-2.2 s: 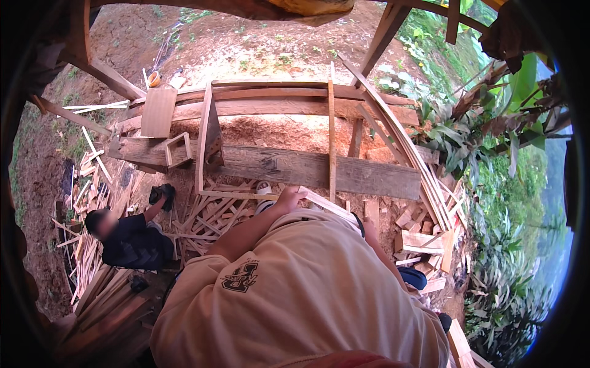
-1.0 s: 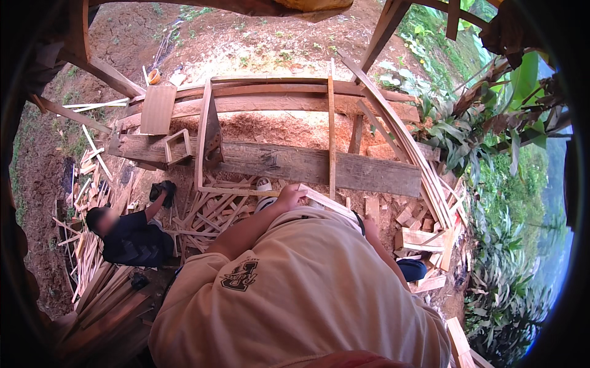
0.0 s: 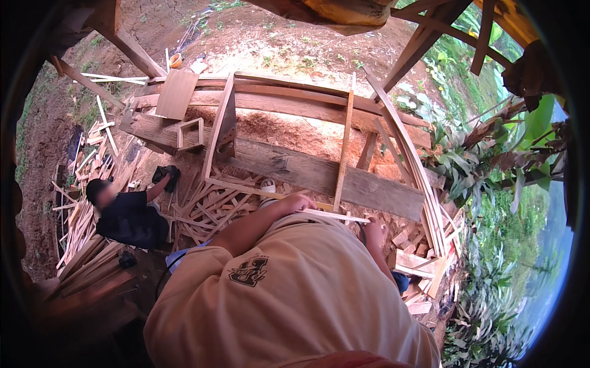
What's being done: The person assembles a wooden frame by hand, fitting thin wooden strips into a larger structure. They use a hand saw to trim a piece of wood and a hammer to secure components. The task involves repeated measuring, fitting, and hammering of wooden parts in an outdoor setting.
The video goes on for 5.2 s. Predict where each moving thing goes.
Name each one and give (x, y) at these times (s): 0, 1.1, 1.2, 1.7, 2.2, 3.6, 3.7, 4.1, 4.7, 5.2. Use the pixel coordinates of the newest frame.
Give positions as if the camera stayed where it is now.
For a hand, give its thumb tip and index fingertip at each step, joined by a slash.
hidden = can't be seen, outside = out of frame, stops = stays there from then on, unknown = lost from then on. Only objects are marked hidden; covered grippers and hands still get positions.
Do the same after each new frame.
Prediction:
thin pale wooden strip: (336, 216) (298, 161) (288, 161) (289, 164) (268, 163) (259, 142) (252, 143) (257, 137) (264, 136) (289, 141)
left hand: (306, 207)/(313, 209) (287, 179)/(289, 178) (284, 178)/(285, 176) (285, 174)/(286, 171) (272, 180)/(272, 177) (246, 123)/(251, 123) (241, 119)/(245, 119) (236, 118)/(239, 118) (238, 120)/(241, 120) (256, 120)/(262, 124)
right hand: (364, 226)/(365, 225) (366, 214)/(369, 215) (369, 213)/(372, 215) (368, 198)/(369, 202) (343, 192)/(341, 196) (270, 185)/(271, 192) (271, 185)/(272, 191) (295, 170)/(296, 177) (311, 164)/(310, 171) (337, 169)/(335, 175)

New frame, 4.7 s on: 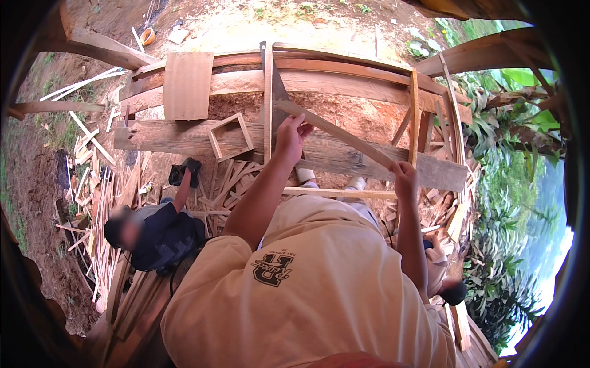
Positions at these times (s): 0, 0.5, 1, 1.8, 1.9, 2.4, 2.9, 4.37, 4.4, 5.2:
thin pale wooden strip: (339, 132) (365, 134) (379, 98) (386, 72) (387, 71) (386, 71) (387, 70) (380, 68) (380, 67) (373, 67)
left hand: (301, 115)/(303, 114) (323, 111)/(328, 114) (339, 90)/(324, 90) (342, 63)/(338, 68) (339, 63)/(336, 69) (335, 62)/(332, 69) (336, 63)/(333, 70) (350, 67)/(350, 58) (349, 67)/(349, 57) (342, 67)/(337, 57)
right hand: (394, 162)/(391, 167) (414, 162)/(410, 167) (426, 111)/(420, 115) (420, 84)/(415, 85) (419, 84)/(414, 87) (419, 83)/(414, 86) (415, 82)/(414, 84) (389, 85)/(393, 90) (391, 85)/(395, 89) (409, 81)/(408, 81)

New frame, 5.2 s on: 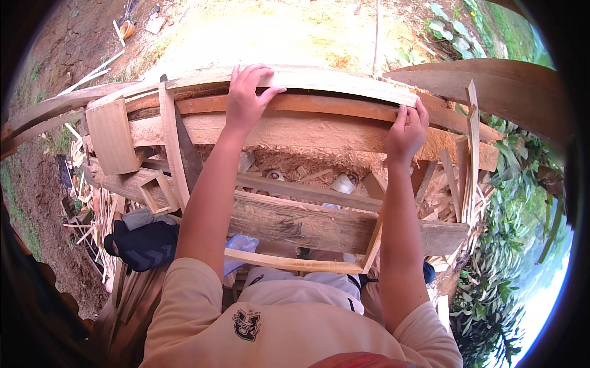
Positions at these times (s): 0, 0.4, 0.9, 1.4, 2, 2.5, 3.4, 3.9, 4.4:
thin pale wooden strip: (337, 84) (341, 83) (340, 84) (336, 82) (335, 82) (337, 83) (335, 82) (342, 113) (397, 163)
left hand: (282, 89)/(271, 74) (290, 87)/(278, 80) (287, 86)/(277, 77) (286, 87)/(276, 78) (285, 86)/(276, 79) (285, 87)/(276, 79) (287, 86)/(274, 78) (295, 139)/(277, 130) (376, 217)/(373, 212)
right hand: (405, 108)/(404, 105) (409, 108)/(408, 109) (407, 107)/(407, 108) (406, 107)/(406, 108) (406, 108)/(405, 109) (406, 109)/(404, 111) (406, 107)/(404, 108) (409, 106)/(406, 109) (420, 93)/(418, 95)

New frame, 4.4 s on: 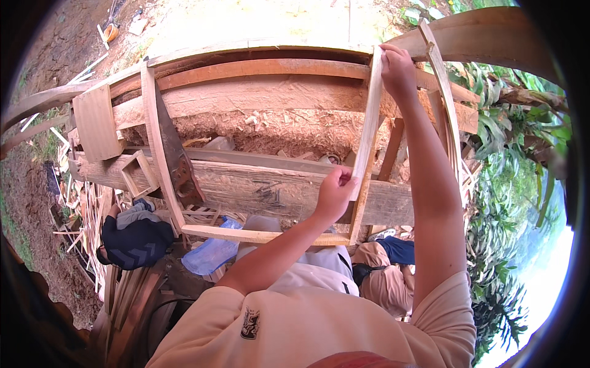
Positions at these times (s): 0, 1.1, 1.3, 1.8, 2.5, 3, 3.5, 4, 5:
thin pale wooden strip: (371, 122) (369, 119) (370, 120) (370, 121) (375, 162) (326, 208) (342, 193) (348, 193) (350, 181)
left hand: (356, 180)/(353, 177) (358, 175)/(352, 177) (359, 175)/(353, 177) (361, 176)/(355, 178) (350, 214)/(344, 211) (294, 179)/(283, 168) (349, 146)/(347, 122) (350, 139)/(346, 118) (354, 128)/(349, 108)
right hand: (386, 55)/(385, 58) (382, 63)/(379, 60) (382, 60)/(379, 59) (383, 61)/(383, 60) (403, 105)/(401, 104) (374, 240)/(369, 242) (333, 251)/(330, 246) (336, 249)/(329, 248) (340, 242)/(332, 243)

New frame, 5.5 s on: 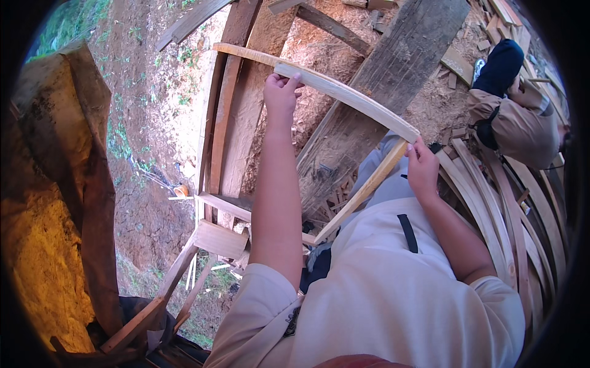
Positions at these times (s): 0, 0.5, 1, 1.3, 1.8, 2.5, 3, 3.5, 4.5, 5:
thin pale wooden strip: (350, 97) (351, 97) (351, 97) (351, 97) (350, 94) (322, 78) (319, 78) stops
left hand: (298, 74)/(290, 73) (298, 74)/(296, 77) (298, 75)/(299, 77) (299, 76)/(299, 77) (303, 74)/(303, 74) stops
right hand: (410, 146)/(410, 151) (409, 146)/(411, 154) (407, 146)/(409, 154) (408, 145)/(410, 153) (413, 130)/(421, 136) (315, 60)/(323, 68) (313, 62)/(323, 70) (314, 62)/(319, 65) stops

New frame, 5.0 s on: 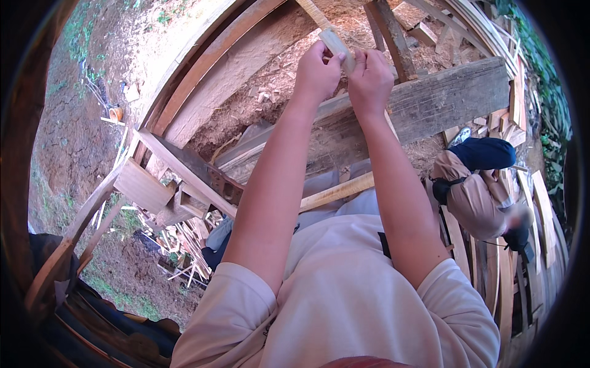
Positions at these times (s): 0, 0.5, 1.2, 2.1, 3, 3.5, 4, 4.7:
thin pale wooden strip: (348, 66) (349, 69) (351, 79) (224, 166) (259, 194) (302, 211) (311, 202) (313, 203)
left hand: (341, 55)/(337, 52) (340, 55)/(336, 54) (336, 57)/(333, 54) (173, 163)/(179, 159) (209, 184)/(216, 180) (252, 203)/(260, 196) (263, 191)/(269, 182) (273, 189)/(277, 181)
right hand: (361, 51)/(363, 59) (360, 50)/(360, 58) (376, 49)/(372, 63) (411, 204)/(412, 206) (449, 143)/(447, 147) (456, 132)/(455, 138) (456, 143)/(456, 148) (447, 138)/(447, 141)

